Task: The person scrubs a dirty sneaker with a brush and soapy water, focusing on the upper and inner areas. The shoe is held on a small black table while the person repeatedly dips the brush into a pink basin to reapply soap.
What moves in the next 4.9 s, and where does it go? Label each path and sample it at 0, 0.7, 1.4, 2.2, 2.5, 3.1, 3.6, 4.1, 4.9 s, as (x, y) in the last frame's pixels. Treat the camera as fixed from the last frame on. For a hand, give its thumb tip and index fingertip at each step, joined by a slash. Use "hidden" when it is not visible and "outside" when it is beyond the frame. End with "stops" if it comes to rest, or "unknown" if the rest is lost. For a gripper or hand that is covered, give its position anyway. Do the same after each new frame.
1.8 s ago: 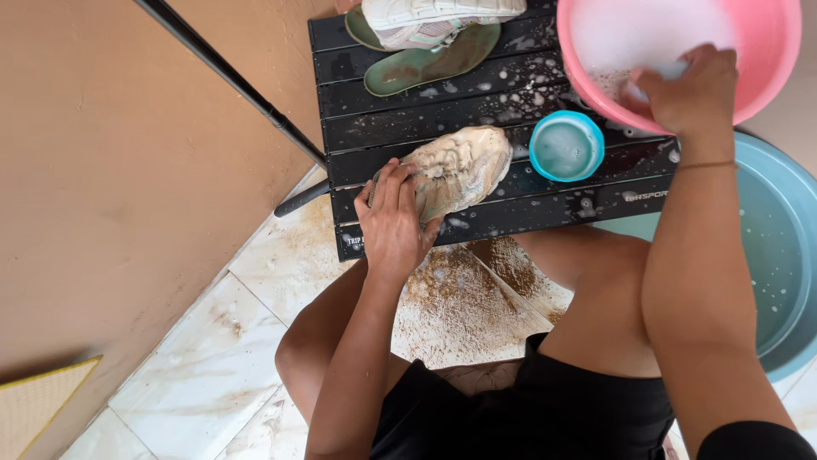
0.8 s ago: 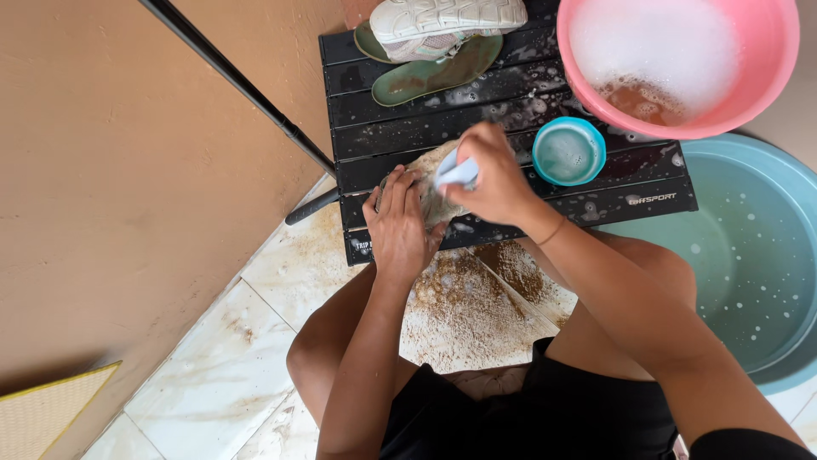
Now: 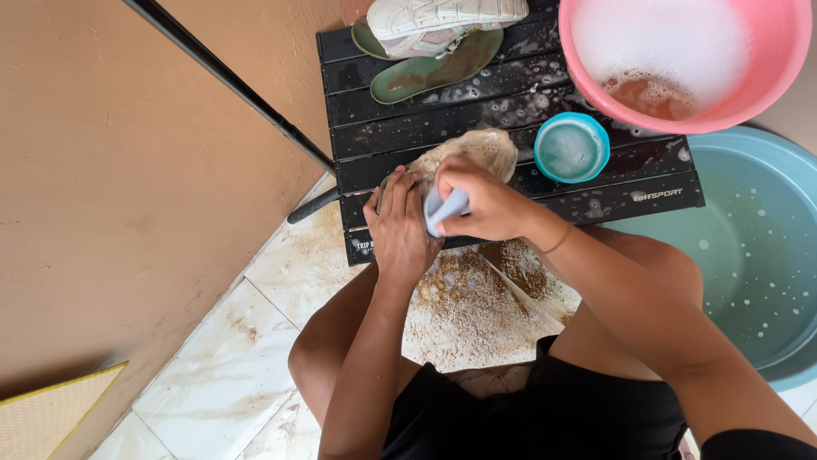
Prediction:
light blue scrub brush: (444, 208) (444, 209) (447, 190) (447, 200) (458, 165) (458, 171) (440, 213) (444, 186) (439, 200)
right hand: (436, 224)/(447, 201) (441, 210)/(448, 188) (441, 201)/(448, 180) (437, 214)/(452, 196) (447, 176)/(467, 162) (448, 186)/(465, 164) (427, 230)/(436, 207) (437, 196)/(448, 177) (427, 213)/(440, 191)

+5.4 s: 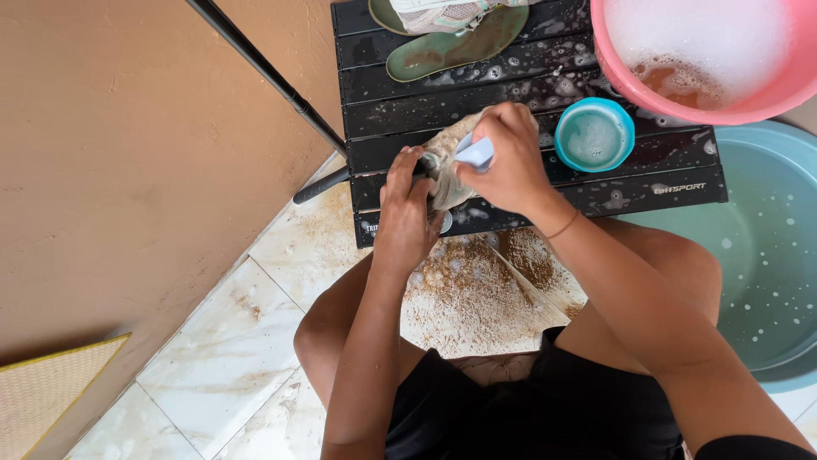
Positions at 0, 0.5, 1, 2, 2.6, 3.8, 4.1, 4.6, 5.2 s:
light blue scrub brush: (474, 152) (466, 167) (465, 178) (479, 165) (480, 176) (473, 173) (473, 170) (483, 143) (472, 143)
left hand: (441, 212)/(432, 190) (444, 210)/(434, 190) (445, 211)/(437, 184) (445, 212)/(443, 182) (448, 208)/(444, 170) (424, 208)/(427, 173) (425, 210)/(428, 176) (426, 208)/(432, 168) (431, 206)/(435, 173)
right hand: (464, 165)/(478, 144) (454, 180)/(468, 153) (458, 197)/(465, 169) (464, 185)/(476, 159) (475, 199)/(482, 171) (463, 195)/(472, 167) (463, 195)/(473, 164) (473, 169)/(484, 140) (466, 162)/(475, 139)

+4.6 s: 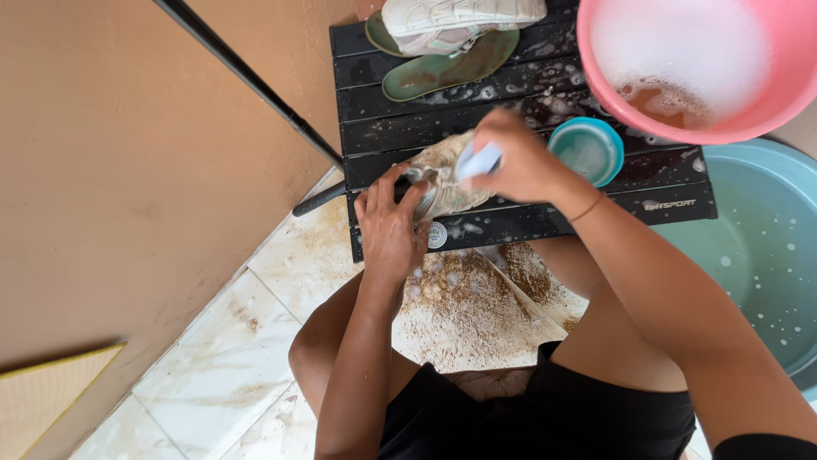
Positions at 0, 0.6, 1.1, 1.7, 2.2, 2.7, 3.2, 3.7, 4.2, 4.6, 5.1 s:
dirty white sneaker with green lining: (447, 175) (448, 176) (448, 173) (447, 172) (449, 173) (453, 176) (458, 165) (458, 171) stops
light blue scrub brush: (476, 161) (466, 160) (473, 150) (471, 153) (490, 133) (613, 73) (672, 60) (521, 149) (514, 155) (516, 152) (520, 149)
left hand: (421, 224)/(426, 185) (426, 222)/(429, 190) (428, 221)/(431, 189) (421, 225)/(431, 184) (429, 218)/(425, 177) (475, 214)/(430, 180) (477, 235)/(439, 175) (455, 184)/(440, 178) (423, 177)/(414, 175) (420, 183)/(416, 173) (475, 193)/(449, 179)
right hand: (467, 186)/(477, 158) (460, 179)/(469, 157) (467, 164)/(475, 150) (462, 169)/(476, 153) (484, 144)/(492, 128) (598, 75)/(636, 58) (651, 49)/(704, 41) (502, 162)/(533, 142) (496, 167)/(521, 146) (500, 160)/(525, 143) (503, 152)/(532, 140)

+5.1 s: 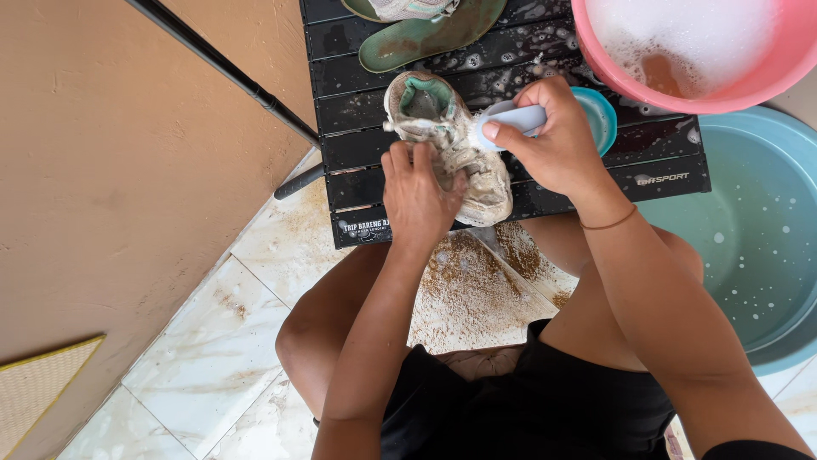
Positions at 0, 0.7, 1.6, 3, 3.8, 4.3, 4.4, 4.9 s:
dirty white sneaker with green lining: (448, 151) (436, 155) (438, 153) (434, 153) stops
light blue scrub brush: (507, 124) (464, 157) (457, 160) (458, 166) (467, 130) (449, 169) (457, 165) (458, 158)
left hand: (460, 173)/(432, 158) (415, 179)/(406, 156) (467, 211)/(440, 146) (460, 214)/(420, 157) (476, 211)/(426, 154) (482, 225)/(424, 148) stops
right hand: (489, 129)/(519, 114) (450, 175)/(474, 151) (433, 176)/(456, 152) (440, 188)/(452, 157) (457, 147)/(469, 121) (440, 189)/(448, 155) (449, 186)/(453, 156) (448, 181)/(455, 146)

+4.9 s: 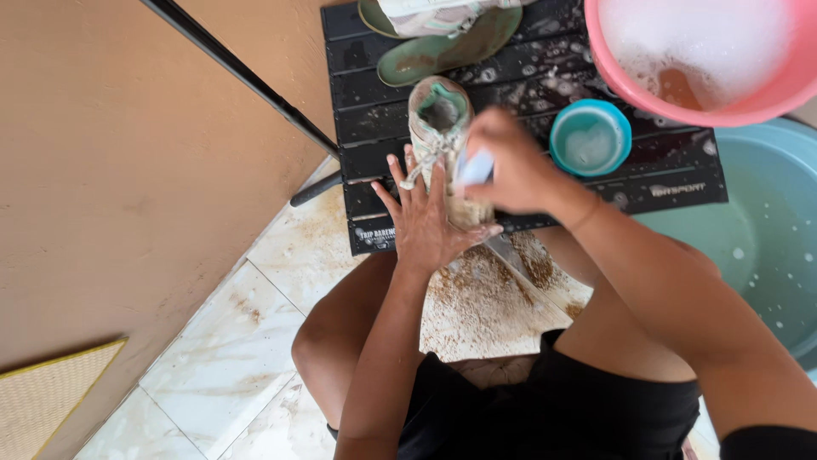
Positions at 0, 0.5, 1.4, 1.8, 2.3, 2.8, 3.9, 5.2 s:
dirty white sneaker with green lining: (449, 158) (452, 159) (448, 156) (446, 158) (446, 158) (449, 153) (435, 148) (434, 148)
light blue scrub brush: (474, 169) (473, 181) (476, 156) (468, 202) (475, 176) (475, 177) (510, 152) (485, 160)
left hand: (498, 232)/(441, 158) (500, 230)/(442, 160) (501, 224)/(438, 152) (495, 227)/(437, 154) (493, 221)/(437, 156) (497, 230)/(452, 171) (492, 220)/(436, 168) (488, 214)/(436, 163)
right hand: (463, 191)/(471, 157) (467, 207)/(469, 172) (466, 176)/(477, 144) (463, 223)/(463, 195) (466, 198)/(469, 168) (464, 202)/(475, 169) (500, 169)/(514, 149) (470, 176)/(494, 157)

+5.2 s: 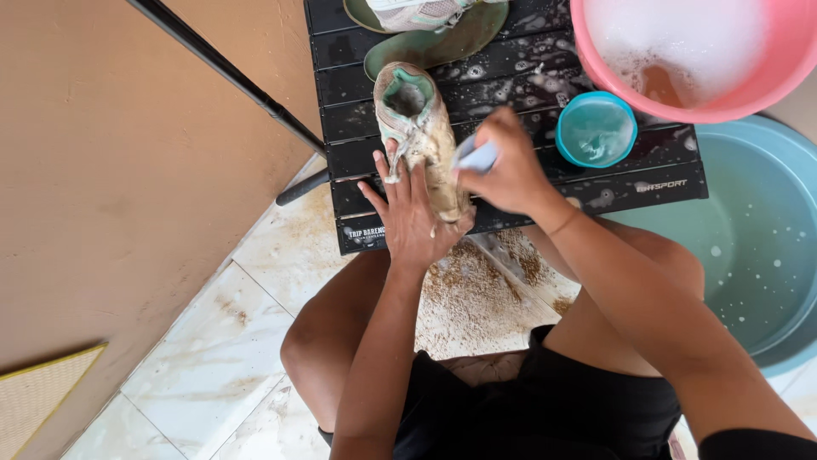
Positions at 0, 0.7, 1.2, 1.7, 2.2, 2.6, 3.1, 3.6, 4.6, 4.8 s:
light blue scrub brush: (474, 157) (477, 155) (476, 147) (464, 140) (588, 134) (598, 140) (579, 135) (576, 126) (452, 158) (446, 195)
right hand: (459, 174)/(483, 154) (464, 171)/(485, 151) (467, 165)/(484, 142) (449, 162)/(467, 132) (589, 114)/(601, 117) (602, 136)/(591, 111) (596, 135)/(577, 112) (580, 133)/(571, 105) (436, 174)/(443, 141) (436, 221)/(423, 189)

